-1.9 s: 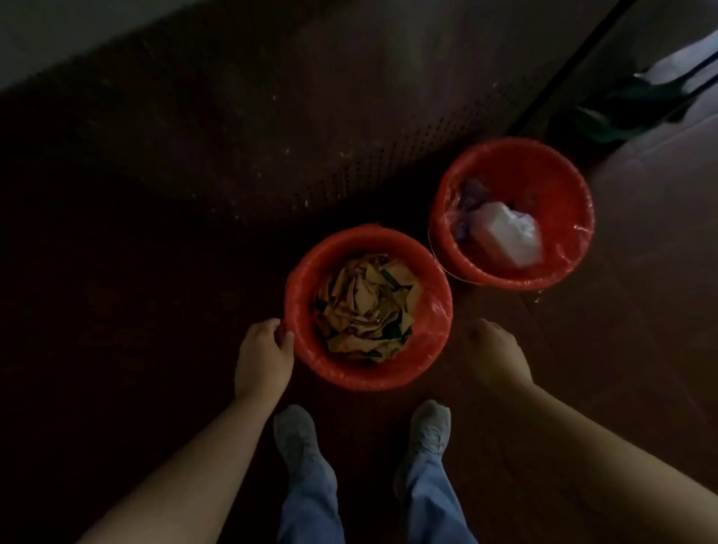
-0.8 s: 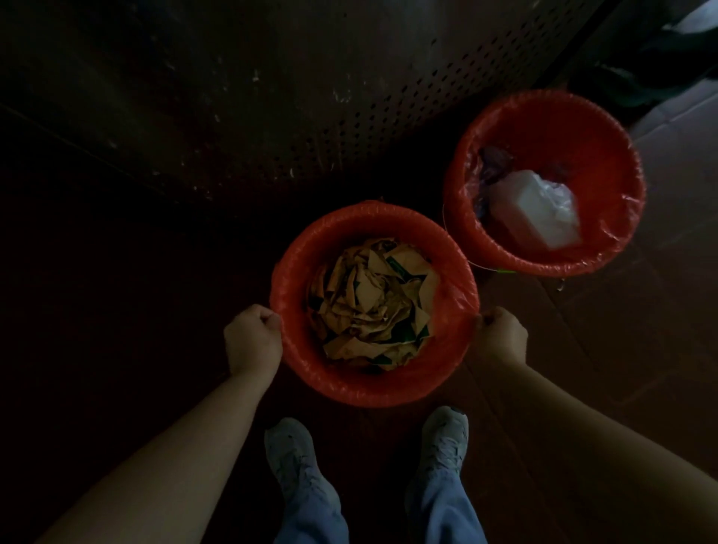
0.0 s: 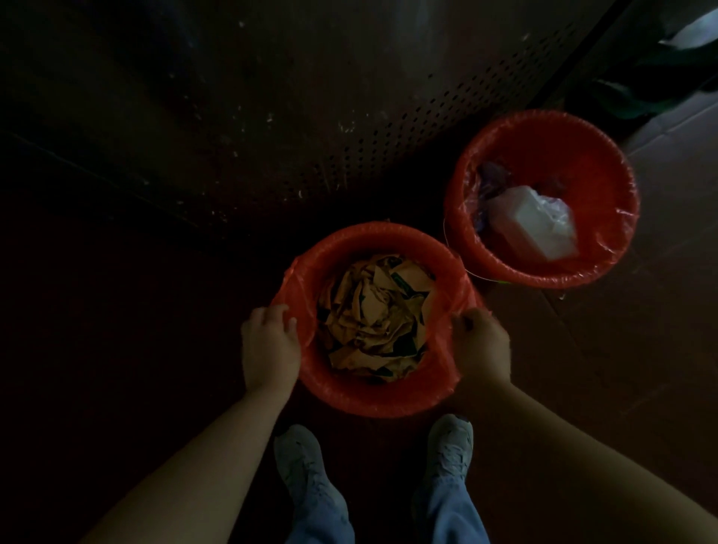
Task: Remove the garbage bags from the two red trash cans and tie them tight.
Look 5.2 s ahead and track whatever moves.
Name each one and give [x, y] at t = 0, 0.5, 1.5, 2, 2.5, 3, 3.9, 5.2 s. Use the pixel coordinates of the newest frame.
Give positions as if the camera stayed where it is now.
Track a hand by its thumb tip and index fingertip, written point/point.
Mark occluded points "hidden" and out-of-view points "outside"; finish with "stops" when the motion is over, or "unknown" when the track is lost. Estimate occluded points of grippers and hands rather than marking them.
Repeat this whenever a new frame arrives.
red garbage bag with brown paper scraps: [376, 319] [378, 318] [391, 325] [404, 335] [407, 336] [396, 338] [375, 334] [386, 335]
left hand: [293, 320]/[281, 307] [277, 314]/[272, 315] [331, 316]/[337, 329] [342, 312]/[335, 347] [367, 305]/[374, 311] [350, 336]/[370, 333] [332, 321]/[334, 332] [313, 301]/[308, 322]
right hand: [465, 315]/[461, 316] [477, 324]/[479, 323] [486, 334]/[476, 337] [493, 317]/[489, 322] [459, 351]/[451, 360] [423, 341]/[398, 329] [370, 338]/[364, 334] [418, 344]/[413, 358]

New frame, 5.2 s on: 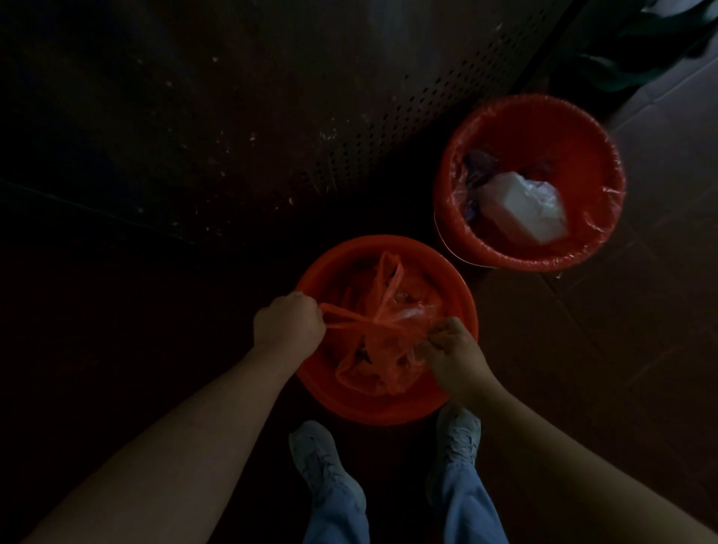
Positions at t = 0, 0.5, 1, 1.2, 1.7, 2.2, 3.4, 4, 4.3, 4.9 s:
red garbage bag with brown paper scraps: [385, 331] [397, 331] [401, 327] [397, 328] [399, 327] [399, 328] [400, 337] [395, 339] [405, 344] [430, 341]
left hand: [312, 304]/[309, 324] [292, 303]/[293, 323] [351, 303]/[359, 308] [362, 315]/[380, 317] [391, 329]/[389, 334] [393, 331]/[393, 325] [327, 328]/[323, 322] [328, 338]/[322, 333] [353, 342]/[341, 311] [548, 310]/[521, 291]
right hand: [416, 337]/[412, 351] [456, 325]/[452, 331] [443, 310]/[434, 325] [423, 314]/[405, 318] [401, 320]/[378, 292] [398, 329]/[377, 294] [456, 330]/[476, 308] [463, 340]/[466, 336] [483, 368]/[488, 349] outside/[714, 327]

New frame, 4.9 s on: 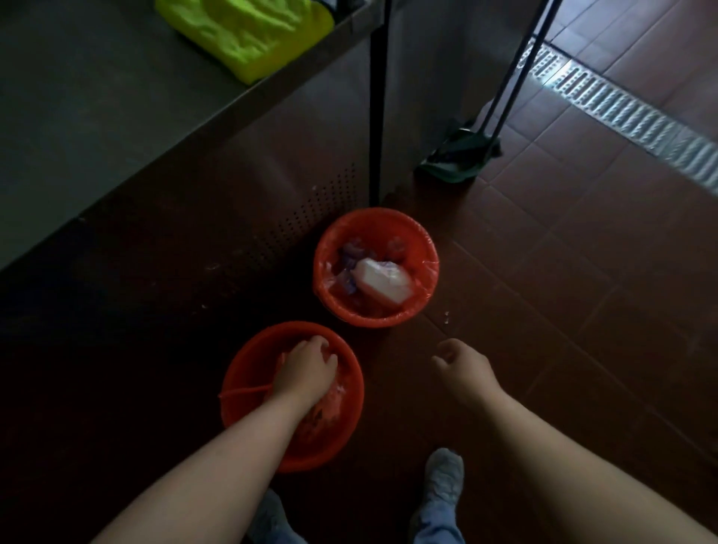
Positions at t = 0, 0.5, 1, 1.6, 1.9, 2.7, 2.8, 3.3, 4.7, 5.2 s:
left hand: [333, 354]/[326, 344] [366, 294]/[365, 297] [332, 257]/[331, 261] [320, 268]/[318, 272] [323, 265]/[325, 267] [324, 259]/[319, 260] [319, 265]/[308, 269] [314, 267]/[313, 270] [355, 306]/[350, 315] [367, 275]/[365, 287]
right hand: [434, 357]/[438, 347] [479, 290]/[478, 291] [441, 250]/[444, 256] [435, 258]/[436, 264] [441, 254]/[438, 254] [428, 244]/[431, 246] [433, 245]/[444, 244] [438, 251]/[438, 254] [433, 287]/[431, 295] [394, 267]/[393, 276]

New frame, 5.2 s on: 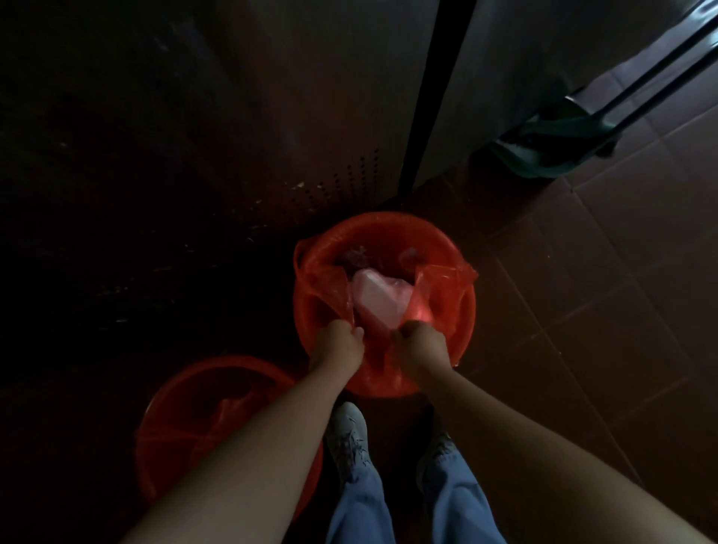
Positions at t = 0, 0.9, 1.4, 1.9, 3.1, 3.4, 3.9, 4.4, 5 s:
red garbage bag with white box and bottles: [384, 301] [385, 301] [381, 298] [387, 302] [389, 314] [399, 313] [392, 309] [388, 307] [395, 304]
left hand: [358, 328]/[352, 341] [307, 252]/[306, 252] [330, 275]/[332, 267] [334, 310]/[337, 317] [359, 315]/[350, 322] [311, 297]/[307, 314] [319, 293]/[329, 300] [353, 296]/[341, 300] [311, 286]/[313, 287]
right hand: [399, 330]/[394, 340] [450, 237]/[448, 239] [406, 279]/[412, 260] [445, 310]/[436, 314] [403, 310]/[405, 312] [470, 295]/[468, 311] [469, 306]/[464, 310] [421, 301]/[419, 315] [475, 307]/[472, 313]

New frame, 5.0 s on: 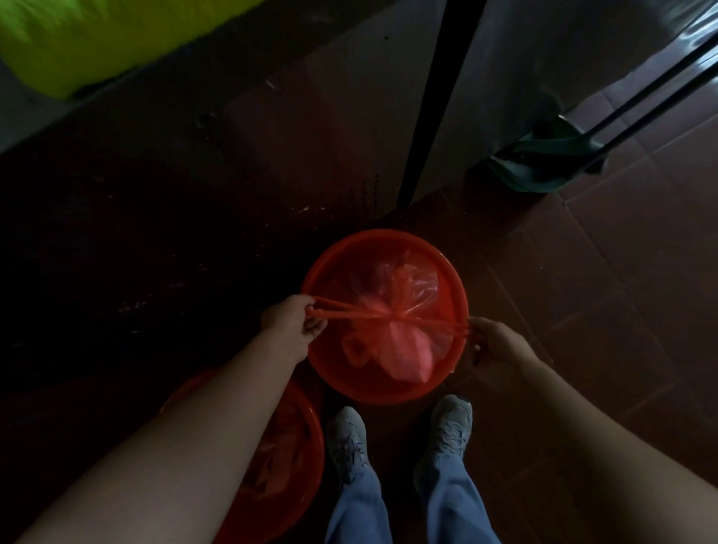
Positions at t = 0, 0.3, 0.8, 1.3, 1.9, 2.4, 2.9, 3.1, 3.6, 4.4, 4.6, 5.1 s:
red garbage bag with white box and bottles: [393, 320] [400, 320] [394, 324] [385, 335] [382, 332] [391, 329] [389, 329] [385, 333] [389, 391] outside outside outside
left hand: [315, 302]/[316, 304] [347, 294]/[343, 303] [377, 330]/[389, 319] [372, 339]/[375, 347] [353, 329]/[348, 329] [321, 319]/[323, 309] [315, 324]/[319, 324] [334, 335]/[337, 341] [380, 403]/[395, 393] outside outside outside
right hand: [466, 323]/[463, 328] [476, 308]/[472, 313] [396, 334]/[378, 319] [379, 349]/[364, 337] [394, 337]/[389, 336] [449, 321]/[452, 311] [463, 316]/[453, 317] [442, 333]/[432, 334] [389, 361]/[394, 387] outside outside unknown

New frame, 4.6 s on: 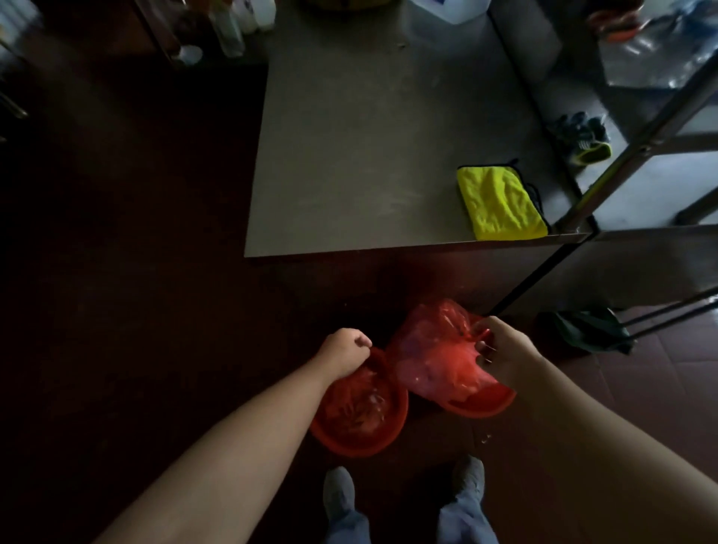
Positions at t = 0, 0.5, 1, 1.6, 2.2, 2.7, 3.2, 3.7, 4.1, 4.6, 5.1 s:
red garbage bag with white box and bottles: [440, 353] [399, 377] [408, 408] [404, 440] [391, 492] [397, 487] [401, 483] [400, 495] [389, 496] [390, 494] [397, 498]
left hand: [365, 349]/[371, 346] [316, 349]/[324, 347] [326, 359]/[332, 356] [326, 360]/[331, 356] [330, 373]/[339, 365] [339, 379]/[336, 380] [342, 411]/[352, 405] [353, 393]/[350, 396] [350, 413]/[361, 407] [348, 411]/[353, 408] [356, 390]/[350, 389]
right hand: [472, 330]/[475, 329] [440, 341]/[443, 344] [454, 368]/[454, 370] [449, 460]/[444, 460] [425, 507]/[419, 506] [413, 511]/[408, 510] [413, 496]/[408, 494] [411, 515]/[409, 516] [406, 510]/[403, 510] [403, 511]/[399, 514] [413, 516]/[409, 517]

